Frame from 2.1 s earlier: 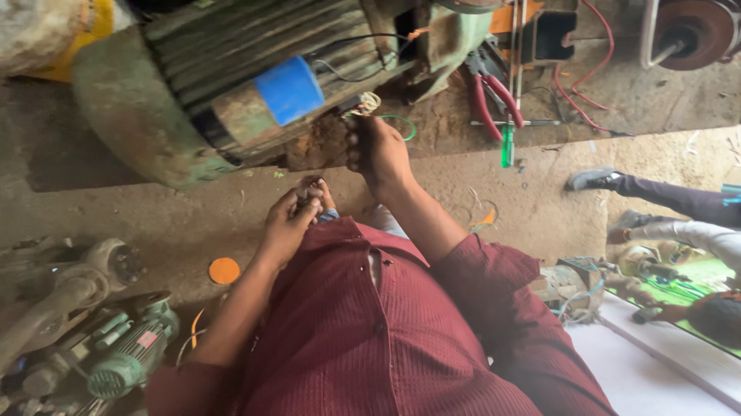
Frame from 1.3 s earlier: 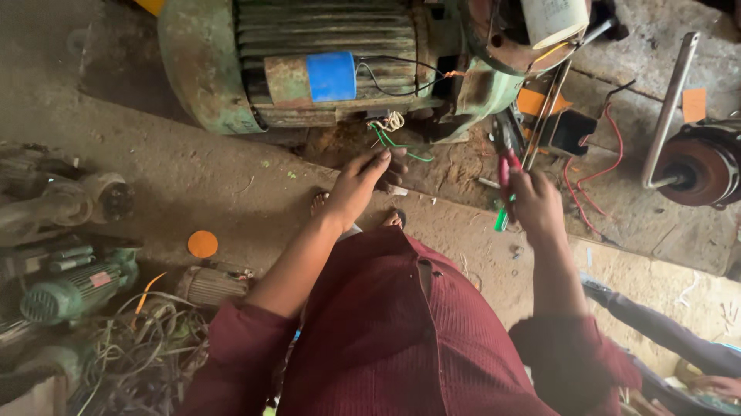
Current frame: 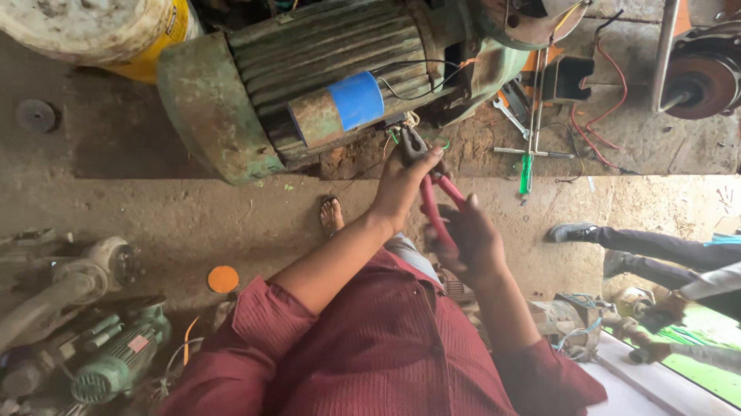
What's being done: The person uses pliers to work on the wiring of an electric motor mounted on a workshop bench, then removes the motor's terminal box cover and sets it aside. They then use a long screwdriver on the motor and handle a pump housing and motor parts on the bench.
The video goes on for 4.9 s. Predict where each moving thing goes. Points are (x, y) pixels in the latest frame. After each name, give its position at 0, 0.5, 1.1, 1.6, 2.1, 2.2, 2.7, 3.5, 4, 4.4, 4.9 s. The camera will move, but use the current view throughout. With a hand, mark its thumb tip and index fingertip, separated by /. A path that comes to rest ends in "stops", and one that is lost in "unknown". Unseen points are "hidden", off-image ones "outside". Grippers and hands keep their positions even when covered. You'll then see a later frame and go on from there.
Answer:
left hand: (434, 150)/(431, 156) (427, 151)/(432, 165) (431, 148)/(440, 169) (432, 149)/(441, 169) (433, 151)/(439, 174) (430, 163)/(437, 174) (430, 157)/(434, 170) (434, 147)/(440, 169) (432, 148)/(439, 173) stops
right hand: (445, 209)/(429, 202) (465, 200)/(414, 208) (449, 216)/(454, 199) (435, 229)/(457, 204) (432, 226)/(464, 199) (424, 228)/(463, 198) (423, 228)/(448, 200) (437, 225)/(459, 209) (453, 211)/(455, 196) (440, 211)/(438, 195) (423, 222)/(451, 193)

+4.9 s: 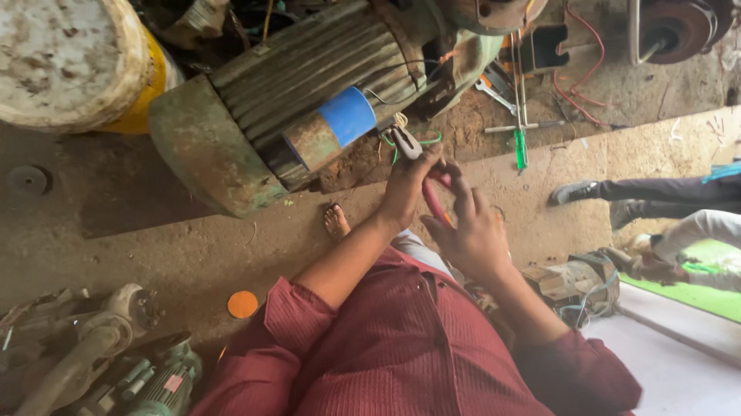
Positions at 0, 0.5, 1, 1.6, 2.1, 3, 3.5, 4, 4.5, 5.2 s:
left hand: (432, 146)/(437, 165) (430, 138)/(431, 164) (430, 137)/(437, 159) (424, 135)/(435, 161) (430, 131)/(436, 161) (424, 134)/(435, 152) (408, 133)/(423, 145) (422, 140)/(434, 152) (421, 139)/(437, 145) (413, 137)/(434, 141)
right hand: (432, 212)/(455, 179) (436, 233)/(467, 180) (435, 222)/(448, 179) (431, 230)/(474, 176) (436, 226)/(437, 189) (437, 223)/(456, 174) (430, 223)/(433, 180) (430, 219)/(425, 192) (430, 205)/(434, 193) (422, 201)/(448, 164)

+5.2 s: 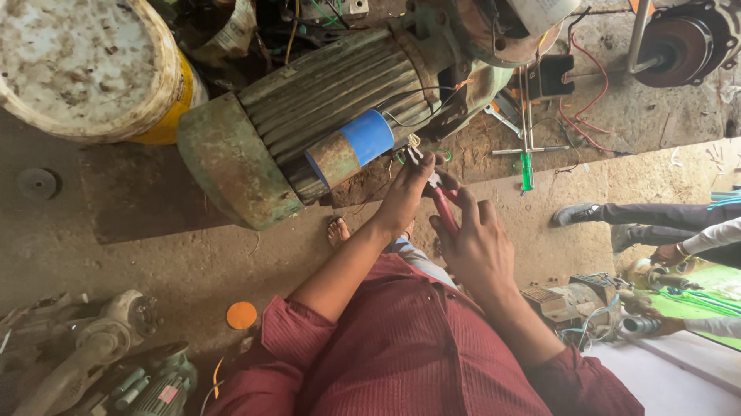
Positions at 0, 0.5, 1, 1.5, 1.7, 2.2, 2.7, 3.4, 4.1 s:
red-handled pliers: (437, 190) (437, 190) (432, 191) (438, 194) (437, 194) (430, 206) (422, 188) stops
green motor wires: (401, 156) (401, 157) (403, 155) (406, 158) (405, 159) (400, 154) (396, 151) (383, 147) (378, 145)
left hand: (426, 157)/(445, 161) (431, 170)/(440, 164) (427, 160)/(446, 162) (420, 182)/(427, 182) (420, 181)/(426, 182) (412, 174)/(421, 156) (391, 158)/(417, 153) (379, 152)/(407, 146) (377, 147)/(403, 140)
right hand: (433, 219)/(459, 184) (453, 217)/(436, 213) (431, 224)/(446, 198) (439, 232)/(441, 199) (441, 232)/(436, 202) (431, 234)/(433, 215) (427, 220)/(427, 200) (437, 218)/(418, 202) (442, 228)/(455, 196)

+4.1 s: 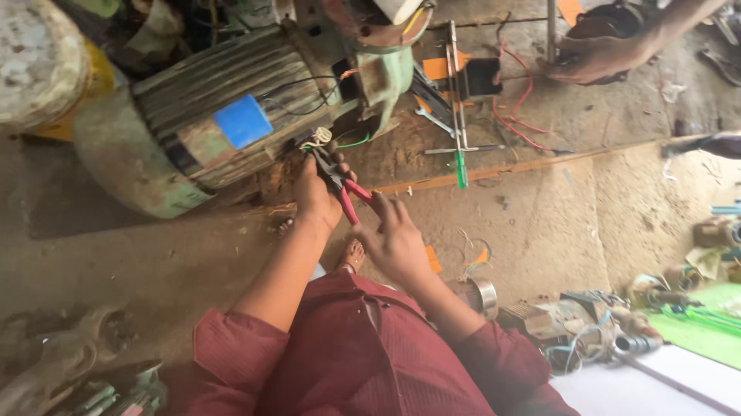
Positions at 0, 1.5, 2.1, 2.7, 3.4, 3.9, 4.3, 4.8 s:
right hand: (362, 224)/(378, 194) (358, 222)/(369, 192) (354, 221)/(373, 196) (352, 218)/(359, 207) (364, 217)/(366, 208) (358, 220)/(376, 194) stops

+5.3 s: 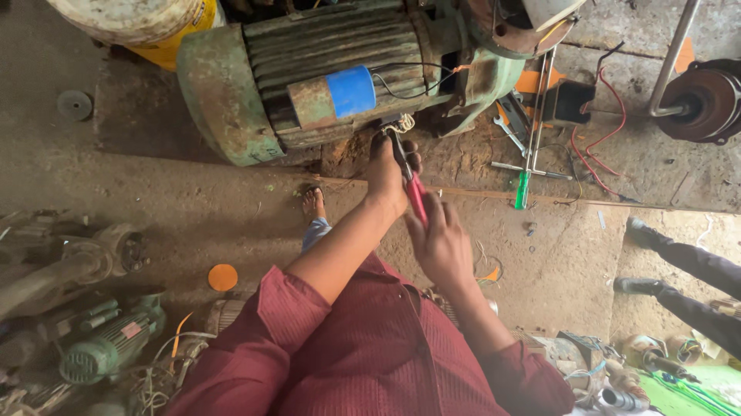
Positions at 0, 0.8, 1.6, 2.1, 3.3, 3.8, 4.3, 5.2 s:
right hand: (424, 212)/(430, 197) (425, 215)/(446, 189) (425, 201)/(422, 195) (422, 210)/(426, 197) (399, 226)/(430, 181) (404, 208)/(427, 179) (425, 197)/(409, 194) (406, 212)/(428, 180)

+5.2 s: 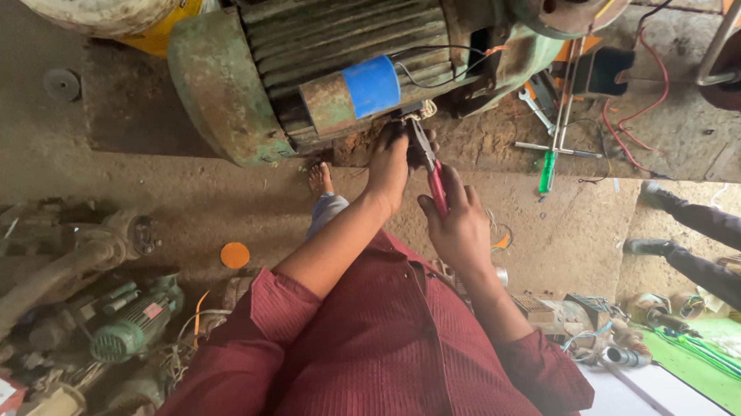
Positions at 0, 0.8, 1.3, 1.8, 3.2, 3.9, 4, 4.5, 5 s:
red-handled pliers: (432, 165) (435, 165) (427, 170) (433, 166) (443, 184) (416, 166) (410, 167) (420, 170) (419, 179)
green motor wires: hidden hidden hidden hidden (393, 132) (389, 130) (380, 136) (370, 143) (365, 155)
left hand: (404, 131)/(416, 125) (401, 131)/(406, 121) (404, 129)/(414, 123) (405, 133)/(418, 126) (392, 146)/(387, 151) (392, 142)/(403, 145) (386, 138)/(411, 140) (385, 125)/(415, 128) (391, 129)/(417, 139)
right hand: (425, 201)/(449, 166) (423, 200)/(454, 163) (443, 189)/(429, 177) (422, 199)/(456, 160) (440, 216)/(449, 207) (416, 198)/(419, 193) (429, 187)/(413, 182) (451, 188)/(422, 188) (452, 196)/(412, 203)

